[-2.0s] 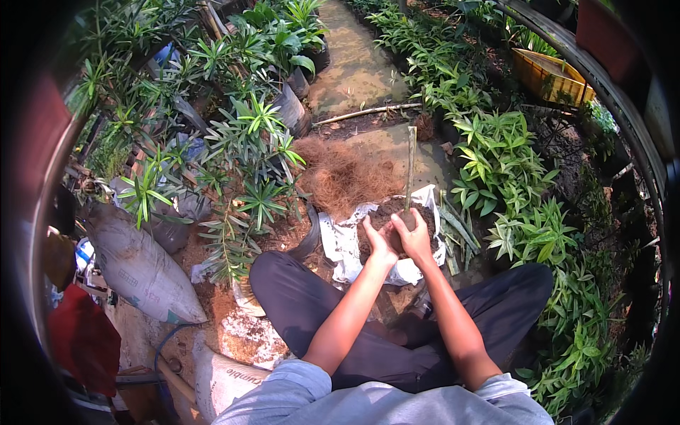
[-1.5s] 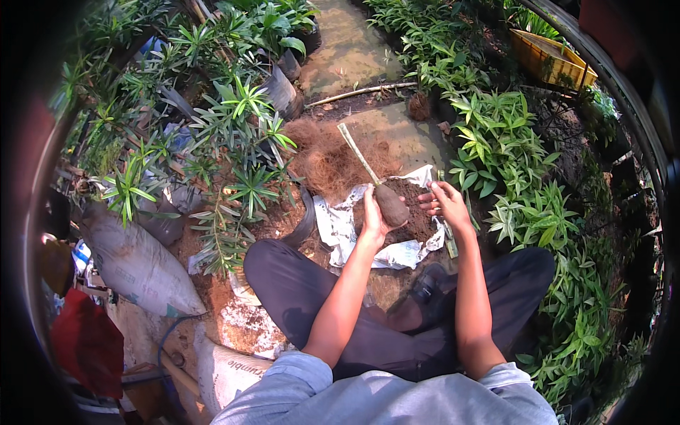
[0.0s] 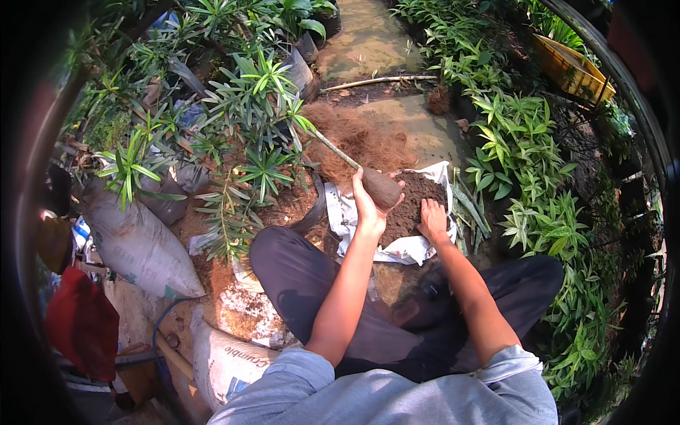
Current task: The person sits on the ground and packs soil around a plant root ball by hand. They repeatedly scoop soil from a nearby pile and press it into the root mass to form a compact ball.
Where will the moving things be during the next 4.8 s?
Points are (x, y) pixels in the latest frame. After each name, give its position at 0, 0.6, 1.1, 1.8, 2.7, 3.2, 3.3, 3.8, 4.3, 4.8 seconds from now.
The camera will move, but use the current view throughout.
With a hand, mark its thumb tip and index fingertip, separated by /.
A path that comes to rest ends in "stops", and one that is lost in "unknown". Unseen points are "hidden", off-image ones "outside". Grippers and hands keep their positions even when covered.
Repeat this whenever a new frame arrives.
soil root ball with green stem: (381, 189) (384, 187) (388, 190) (397, 194) (398, 198) (402, 197) stops
small clump of dark soil: hidden (425, 192) (438, 197) (437, 200) (435, 199) (434, 194) (430, 193) (437, 202) (440, 193) (442, 202)
left hand: (358, 169)/(380, 173) (361, 168)/(381, 172) (367, 169)/(386, 174) (378, 172)/(397, 179) (379, 176)/(401, 183) (379, 176)/(406, 183) (380, 175)/(411, 184) (381, 178)/(415, 188) stops
right hand: (423, 220)/(424, 202) (424, 205)/(430, 191) (443, 184)/(434, 186) (440, 182)/(427, 187) (440, 180)/(430, 184) (447, 176)/(433, 186) (440, 179)/(426, 185) (443, 186)/(439, 196) (443, 183)/(435, 183) (447, 182)/(437, 193)

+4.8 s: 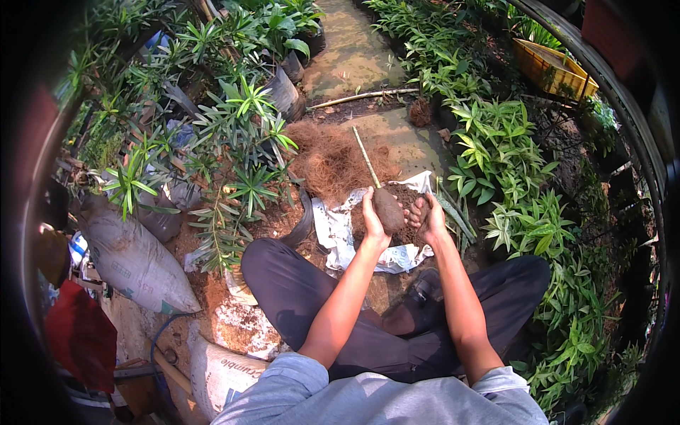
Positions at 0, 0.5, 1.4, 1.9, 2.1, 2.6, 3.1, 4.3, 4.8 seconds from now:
small clump of dark soil: (424, 210) (426, 209) (410, 196) (418, 201) stops
right hand: (428, 191)/(418, 202) (431, 192)/(425, 204) (423, 183)/(411, 188) (419, 193)/(411, 194) (420, 186)/(410, 189) (413, 192)/(408, 192) (427, 184)/(411, 186) (415, 199)/(414, 188) (424, 186)/(416, 187)

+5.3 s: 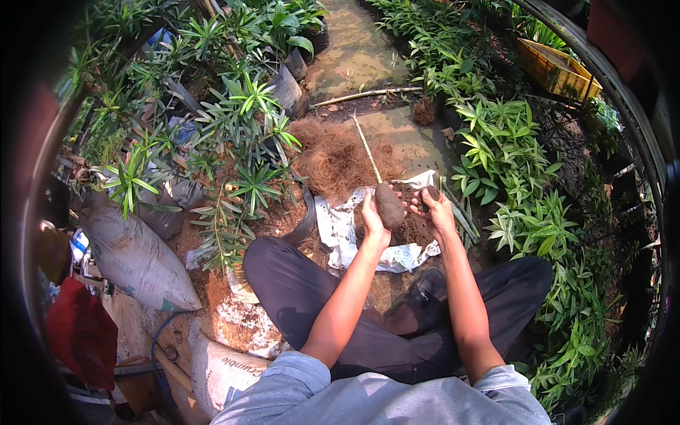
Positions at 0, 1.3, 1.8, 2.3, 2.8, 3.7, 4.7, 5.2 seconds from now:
soil root ball with green stem: (389, 205) (396, 204) (395, 206) (393, 202) (393, 199) (407, 215) (405, 221) (401, 222)
left hand: (365, 189)/(391, 186) (380, 188)/(398, 188) (386, 188)/(389, 183) (385, 190)/(383, 183) (380, 186)/(381, 177) (377, 196)/(397, 195) (370, 200)/(409, 192) (379, 197)/(412, 193)
right hand: (426, 187)/(421, 189) (431, 183)/(427, 179) (397, 206)/(396, 187) (418, 197)/(413, 192) (427, 182)/(417, 181) (410, 191)/(409, 192) (402, 197)/(403, 198) (405, 199)/(400, 197)

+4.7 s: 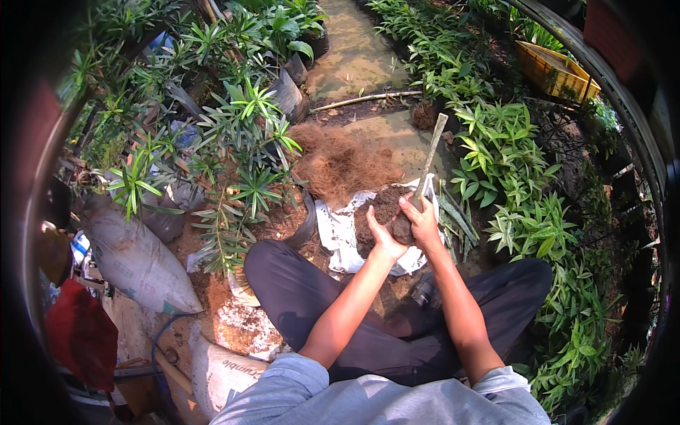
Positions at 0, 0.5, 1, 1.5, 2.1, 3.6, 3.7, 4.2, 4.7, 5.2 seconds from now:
soil root ball with green stem: (404, 224) (400, 225) (401, 225) (400, 221) (400, 217) (401, 222) (401, 223) (391, 229) (380, 219) (386, 204)
left hand: (369, 204)/(408, 196) (378, 201)/(411, 197) (365, 203)/(399, 199) (363, 203)/(395, 193) (362, 209)/(391, 200) (375, 201)/(409, 197) (380, 201)/(408, 199) (380, 202)/(403, 203) (359, 200)/(380, 198) (359, 188)/(383, 176)
right hand: (400, 200)/(402, 201) (403, 202)/(399, 200) (398, 201)/(395, 200) (394, 207)/(395, 200) (387, 215)/(389, 204) (395, 208)/(400, 208) (392, 211)/(397, 210) (384, 212)/(385, 218) (371, 199)/(373, 212) (376, 178)/(374, 182)

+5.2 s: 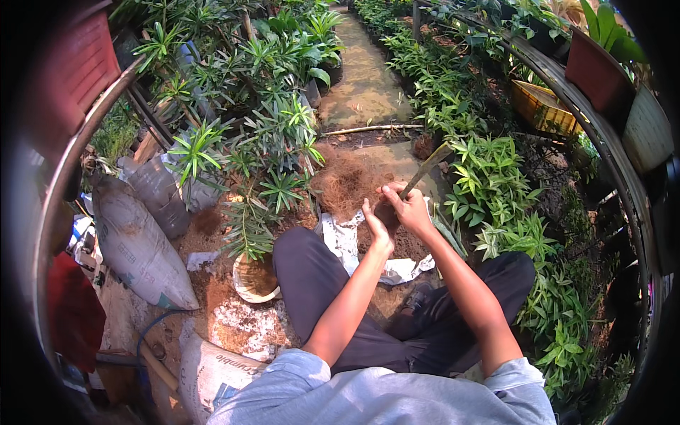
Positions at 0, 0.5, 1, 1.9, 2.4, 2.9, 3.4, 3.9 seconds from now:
soil root ball with green stem: (389, 214) (399, 220) (423, 198) (371, 171) (359, 174) (356, 169) (349, 169) (349, 168)
left hand: (366, 200)/(387, 192) (375, 200)/(399, 198) (420, 179)/(417, 181) (385, 168)/(377, 170) (371, 169)/(368, 172) (369, 165)/(364, 167) (361, 163)/(355, 165) (362, 160)/(355, 163)
right hand: (384, 189)/(381, 194) (398, 192)/(399, 210) (432, 160)/(423, 178) (402, 236)/(409, 230) (414, 232)/(414, 234) (399, 213)/(401, 216) (369, 208)/(370, 201) (371, 200)/(364, 190)

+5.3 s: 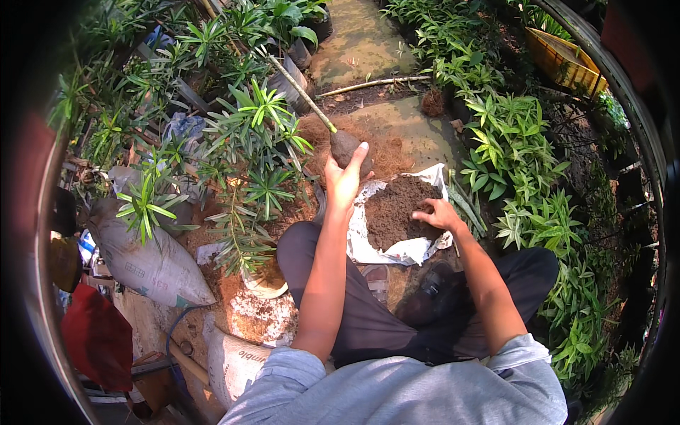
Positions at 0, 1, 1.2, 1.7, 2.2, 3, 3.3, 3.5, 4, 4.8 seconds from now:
soil root ball with green stem: (348, 152) (352, 151) (353, 149) (357, 149) (356, 148) (349, 146) (334, 146) (333, 147) (325, 146) (313, 146)
left hand: (364, 146)/(356, 145) (368, 144)/(360, 144) (368, 145)/(360, 143) (373, 144)/(363, 143) (371, 144)/(363, 142) (363, 141)/(355, 139) (348, 139)/(341, 138) (346, 141)/(339, 140) (343, 143)/(333, 140) (327, 138)/(320, 137)
right hand: (417, 216)/(424, 206) (423, 208)/(431, 190) (432, 202)/(438, 192) (426, 209)/(435, 206) (419, 212)/(421, 216) (421, 194)/(424, 198) (385, 196)/(386, 191) (377, 199)/(384, 188) (373, 217)/(372, 205) (363, 134)/(355, 130)

